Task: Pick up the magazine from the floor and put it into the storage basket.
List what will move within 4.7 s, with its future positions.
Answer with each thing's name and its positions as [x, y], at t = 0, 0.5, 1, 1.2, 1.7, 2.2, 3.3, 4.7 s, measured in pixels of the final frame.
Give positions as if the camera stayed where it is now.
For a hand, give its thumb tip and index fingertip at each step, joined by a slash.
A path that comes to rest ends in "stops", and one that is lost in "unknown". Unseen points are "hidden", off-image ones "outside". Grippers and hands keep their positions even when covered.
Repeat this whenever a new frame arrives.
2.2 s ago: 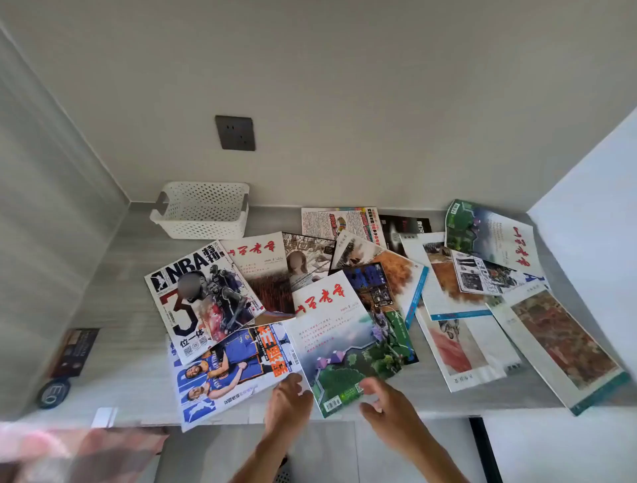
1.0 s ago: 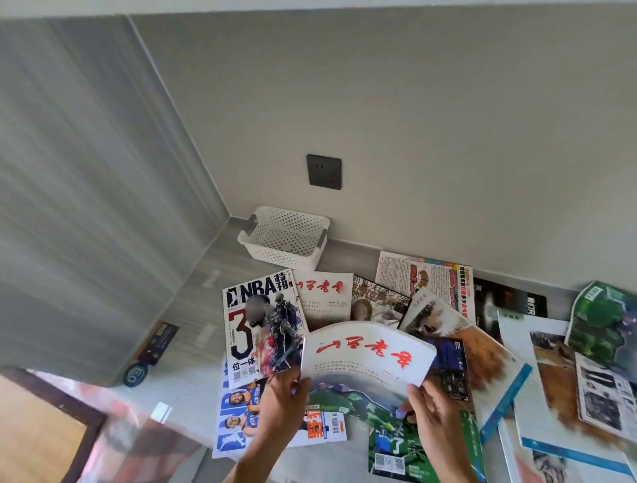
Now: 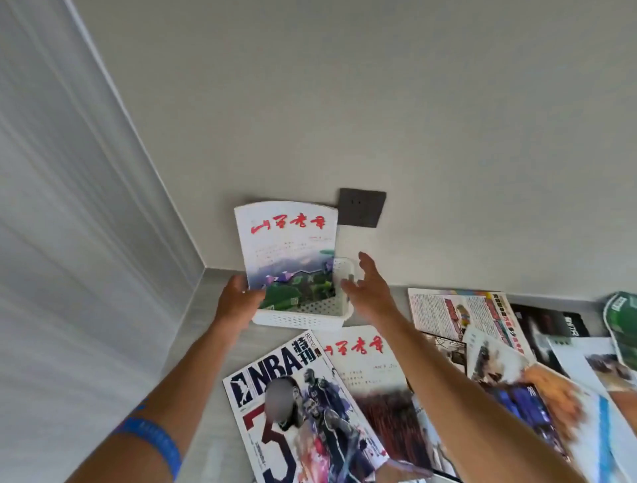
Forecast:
white magazine with red title and brown landscape: [546, 399] [546, 399] [546, 399] [546, 399] [540, 396] outside [319, 316] [313, 254]
left hand: [264, 291]/[259, 282] [400, 471]/[403, 444] outside/[500, 482] outside/[501, 462] outside/[502, 463] [552, 456]/[534, 469] [253, 321]/[263, 315] outside/[329, 456]
right hand: [339, 281]/[354, 257] outside/[479, 445] outside/[580, 478] [620, 460]/[612, 436] [593, 418]/[604, 391] outside [373, 315]/[366, 312] [415, 424]/[421, 438]

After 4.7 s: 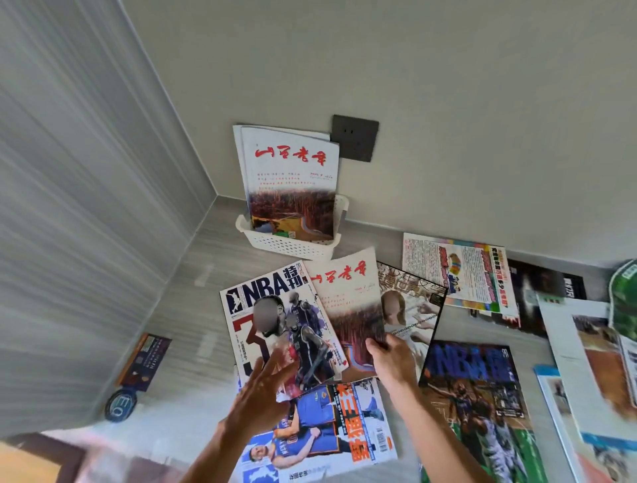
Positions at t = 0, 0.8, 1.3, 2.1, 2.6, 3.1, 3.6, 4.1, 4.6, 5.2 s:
white magazine with red title and brown landscape: [350, 311] [340, 261] [303, 274] [294, 198] [297, 188] stops
white magazine with red title and purple picture: [582, 448] [582, 448] [582, 448] [582, 448] [582, 448] [582, 448] outside [489, 366] [477, 347] [350, 224]
left hand: [287, 398]/[296, 352] [270, 311]/[277, 295] [237, 276]/[247, 269] [239, 198]/[227, 184] [366, 337]/[374, 313] [477, 432]/[490, 400] [487, 424]/[491, 379] [472, 350]/[477, 351] [442, 343]/[448, 328] [299, 221]/[307, 203]
right hand: [374, 339]/[378, 351] [390, 313]/[388, 289] [336, 267]/[332, 271] [333, 175]/[342, 168] [441, 364]/[435, 351] [574, 464]/[608, 446] [628, 456]/[618, 443] [630, 361]/outside [552, 383]/[546, 373] [409, 237]/[400, 228]

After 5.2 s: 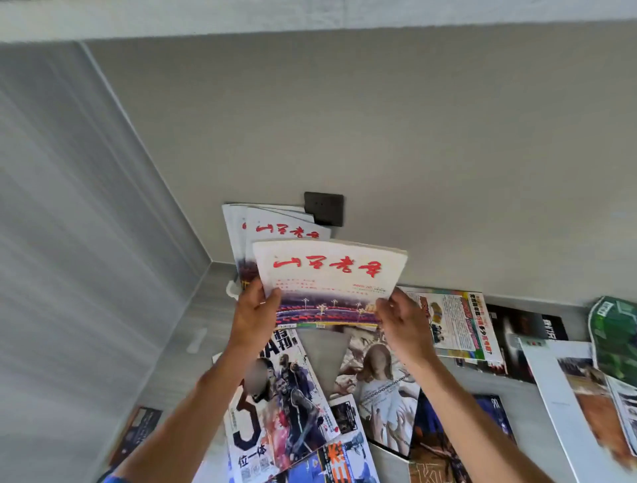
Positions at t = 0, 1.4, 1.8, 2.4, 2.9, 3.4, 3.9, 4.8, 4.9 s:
white magazine with red title and purple picture: [326, 284] [290, 282] stops
white magazine with red title and green landscape: [615, 339] [615, 339] [615, 339] [636, 356] [592, 372] [557, 434] [543, 368] [286, 252] [282, 250]
left hand: [275, 288]/[280, 273] [564, 427]/[563, 388] outside outside outside [577, 419]/[561, 403] [576, 385]/[590, 384] [221, 238]/[229, 240] [218, 235]/[226, 238]
right hand: [373, 296]/[365, 288] outside/[616, 461] outside outside outside outside outside [318, 245]/[309, 253] [309, 242]/[301, 246]

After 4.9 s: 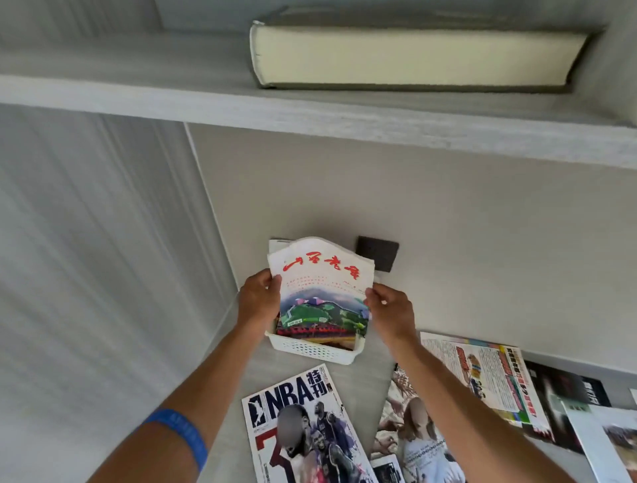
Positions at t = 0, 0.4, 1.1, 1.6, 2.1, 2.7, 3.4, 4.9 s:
white magazine with red title and green landscape: [321, 289] [314, 291] [297, 287] stops
white magazine with red title and pink picture: outside outside outside outside outside outside [510, 435] [340, 302]
white NBA magazine with large 3: [304, 433] [304, 433] [304, 433] [304, 433] [304, 433] [304, 433] [304, 433] [304, 466]
left hand: [276, 276]/[281, 278] [269, 264]/[268, 264] outside/[572, 467] outside outside outside [443, 431]/[447, 422] outside/[255, 459]
right hand: [370, 291]/[360, 294] [354, 282]/[349, 276] outside outside outside outside [585, 446]/[591, 458] outside/[360, 462]

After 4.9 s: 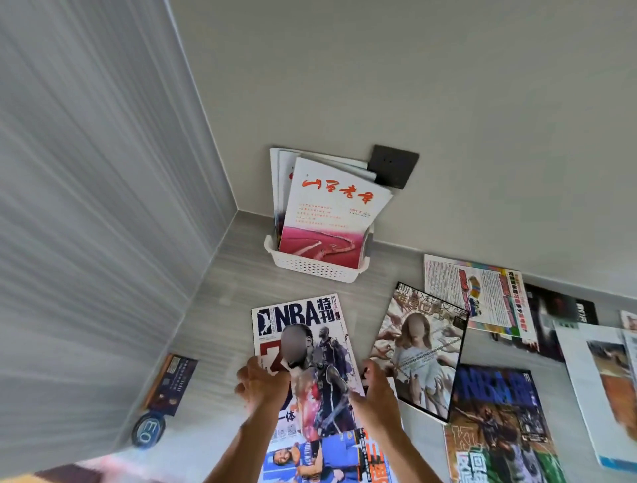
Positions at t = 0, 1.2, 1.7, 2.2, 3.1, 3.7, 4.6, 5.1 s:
dark NBA magazine with blue title and green court: [500, 430] [511, 457] [589, 478] [549, 387] [320, 206] [342, 227] stops
white NBA magazine with large 3: [307, 367] [334, 366] [334, 366] [334, 366] [334, 366] [343, 380] [395, 341] [326, 202]
left hand: [283, 380]/[262, 360] outside/[475, 459] [540, 468]/[565, 471] [441, 371]/[462, 372] [293, 194]/[279, 179] [312, 380]/[306, 363] [341, 339]/[348, 340] [281, 194]/[278, 192]
right hand: [350, 391]/[360, 364] [523, 479]/[562, 470] outside [556, 396]/[559, 388] [371, 201]/[375, 190] [378, 405]/[391, 370] [450, 353]/[446, 351] [375, 203]/[370, 199]

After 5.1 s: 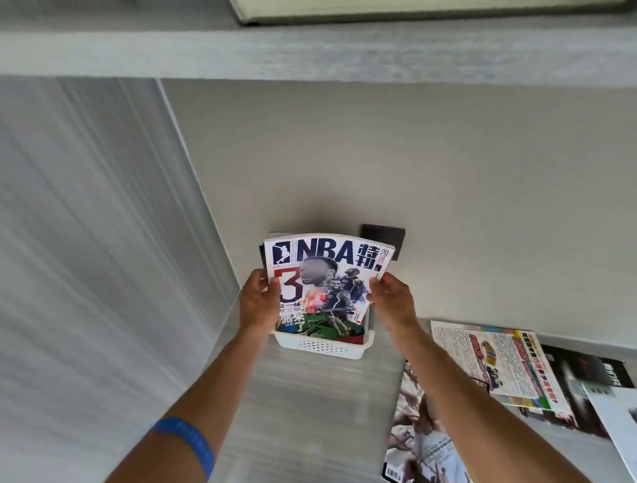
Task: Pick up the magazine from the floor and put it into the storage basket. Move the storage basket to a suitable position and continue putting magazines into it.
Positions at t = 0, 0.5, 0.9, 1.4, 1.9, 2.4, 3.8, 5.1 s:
white NBA magazine with large 3: [323, 279] [334, 282] [336, 284] [327, 291] [332, 319] [467, 399] outside outside
white perforated storage basket: [322, 344] [322, 344] [322, 344] [322, 344] [325, 383] outside outside outside
left hand: [279, 276]/[276, 274] [296, 343]/[295, 323] [295, 369]/[294, 350] [296, 377]/[293, 357] [291, 393]/[274, 369] [395, 463]/[406, 414] outside/[570, 443] outside
right hand: [369, 278]/[364, 274] [391, 285]/[390, 288] [401, 277]/[397, 275] [356, 330]/[375, 330] [379, 392]/[374, 388] outside outside outside

